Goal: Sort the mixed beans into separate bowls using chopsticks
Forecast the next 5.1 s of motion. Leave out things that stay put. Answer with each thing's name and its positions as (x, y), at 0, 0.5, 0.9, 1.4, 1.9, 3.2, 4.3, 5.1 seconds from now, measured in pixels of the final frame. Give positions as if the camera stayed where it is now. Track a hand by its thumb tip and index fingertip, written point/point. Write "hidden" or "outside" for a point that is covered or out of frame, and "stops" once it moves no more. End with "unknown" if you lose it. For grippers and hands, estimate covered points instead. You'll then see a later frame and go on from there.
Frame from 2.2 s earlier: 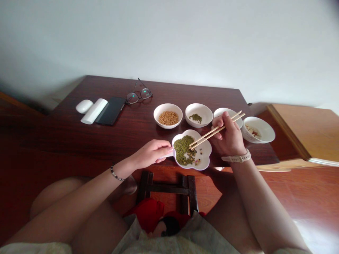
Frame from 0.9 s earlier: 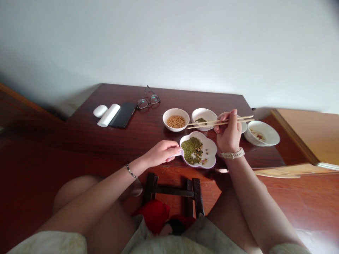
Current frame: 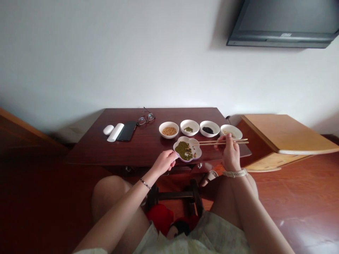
pair of wooden chopsticks: (221, 143) (210, 133) (206, 130) (204, 132) (206, 135) (204, 135) (200, 135) (199, 136)
left hand: (179, 153)/(176, 160) (190, 159)/(191, 164) (201, 161)/(205, 169) (200, 161)/(204, 175) (199, 162)/(205, 176) (198, 160)/(205, 174) stops
right hand: (229, 133)/(220, 141) (208, 124)/(204, 134) (202, 123)/(199, 132) (207, 123)/(201, 132) (205, 127)/(202, 136) (202, 127)/(201, 136) (198, 127)/(198, 136) (196, 128)/(196, 136)

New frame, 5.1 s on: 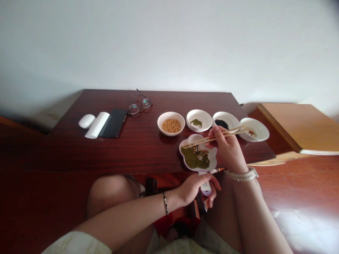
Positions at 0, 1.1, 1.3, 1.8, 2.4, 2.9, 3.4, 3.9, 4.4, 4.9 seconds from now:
flower-shaped dish with handle: (198, 153) (195, 160) (193, 159) (191, 158) (189, 158) (189, 158) (188, 158) stops
pair of wooden chopsticks: (215, 138) (211, 135) (213, 135) (210, 137) (209, 139) (212, 138) (212, 125) (216, 119) (223, 136) (221, 140)
left hand: (212, 174)/(219, 191) (183, 181)/(187, 181) (179, 175)/(182, 179) (172, 167)/(179, 177) (168, 163)/(164, 177) (168, 163)/(163, 176) (167, 162)/(161, 175) (166, 161)/(161, 174) stops
right hand: (214, 126)/(210, 137) (211, 122)/(208, 133) (213, 124)/(209, 134) (212, 123)/(208, 134) (213, 127)/(208, 136) (216, 126)/(212, 136) (220, 111)/(216, 122) (218, 106)/(210, 118) (221, 123)/(217, 137) (219, 127)/(216, 141)

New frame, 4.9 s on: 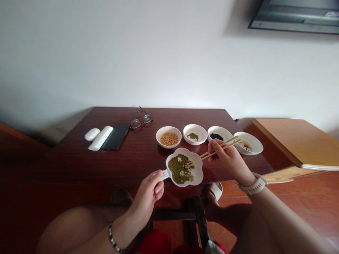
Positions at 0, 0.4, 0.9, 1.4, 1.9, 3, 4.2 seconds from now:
pair of wooden chopsticks: (214, 152) (216, 152) (216, 151) (214, 148) (217, 150) (214, 153) (212, 141)
left hand: (164, 171)/(158, 184) (165, 171)/(158, 184) (165, 171)/(158, 185) (164, 171)/(157, 184) (164, 170)/(164, 176) (175, 174)/(167, 182) (173, 174)/(165, 181)
right hand: (211, 140)/(211, 153) (212, 141)/(211, 153) (214, 140)/(213, 152) (216, 134)/(216, 144) (218, 137)/(216, 149) (211, 141)/(210, 153) (216, 128)/(215, 138)

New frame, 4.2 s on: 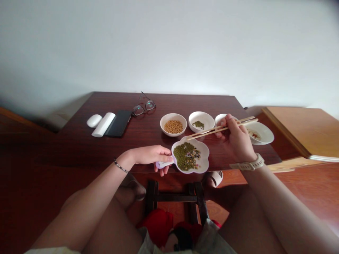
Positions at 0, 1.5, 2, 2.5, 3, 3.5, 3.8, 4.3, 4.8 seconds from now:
pair of wooden chopsticks: (220, 128) (219, 138) (220, 138) (220, 138) (225, 131) (218, 117) (219, 121) (224, 136) (222, 135)
right hand: (227, 114)/(224, 126) (214, 126)/(214, 139) (218, 125)/(216, 139) (216, 126)/(215, 138) (227, 115)/(224, 128) (222, 103)/(216, 115) (222, 108)/(216, 119) (223, 122)/(220, 134) (219, 123)/(217, 135)

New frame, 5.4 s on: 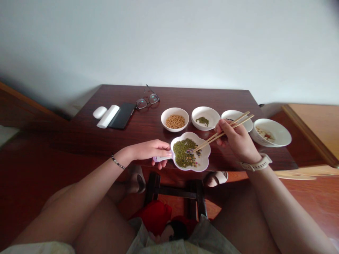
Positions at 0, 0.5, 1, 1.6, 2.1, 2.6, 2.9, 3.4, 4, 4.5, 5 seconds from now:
pair of wooden chopsticks: (222, 133) (220, 133) (218, 134) (216, 133) (216, 133) (213, 133) (213, 133) (217, 130) (213, 112) (236, 125) (236, 141)
right hand: (220, 119)/(218, 133) (219, 120)/(216, 134) (217, 121)/(214, 134) (214, 122)/(211, 134) (213, 120)/(212, 133) (211, 119)/(210, 133) (211, 120)/(209, 133) (218, 114)/(217, 128) (222, 96)/(213, 110) (242, 106)/(233, 123) (231, 128)/(226, 141)

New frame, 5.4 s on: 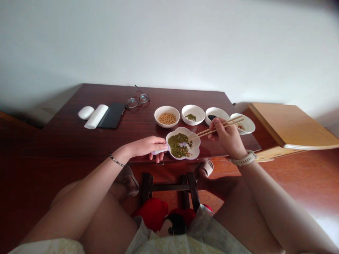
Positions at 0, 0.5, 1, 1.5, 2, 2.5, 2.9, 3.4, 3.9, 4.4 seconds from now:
pair of wooden chopsticks: (217, 128) (216, 128) (215, 128) (216, 108) (209, 108) (213, 122) (211, 123) (211, 123) (211, 120) (207, 112)
right hand: (214, 118)/(211, 129) (214, 116)/(212, 128) (218, 114)/(216, 124) (225, 94)/(221, 107) (214, 94)/(209, 106) (210, 109)/(208, 122) (207, 113)/(206, 125) (207, 111)/(207, 124) (212, 106)/(211, 118) (212, 98)/(210, 110)

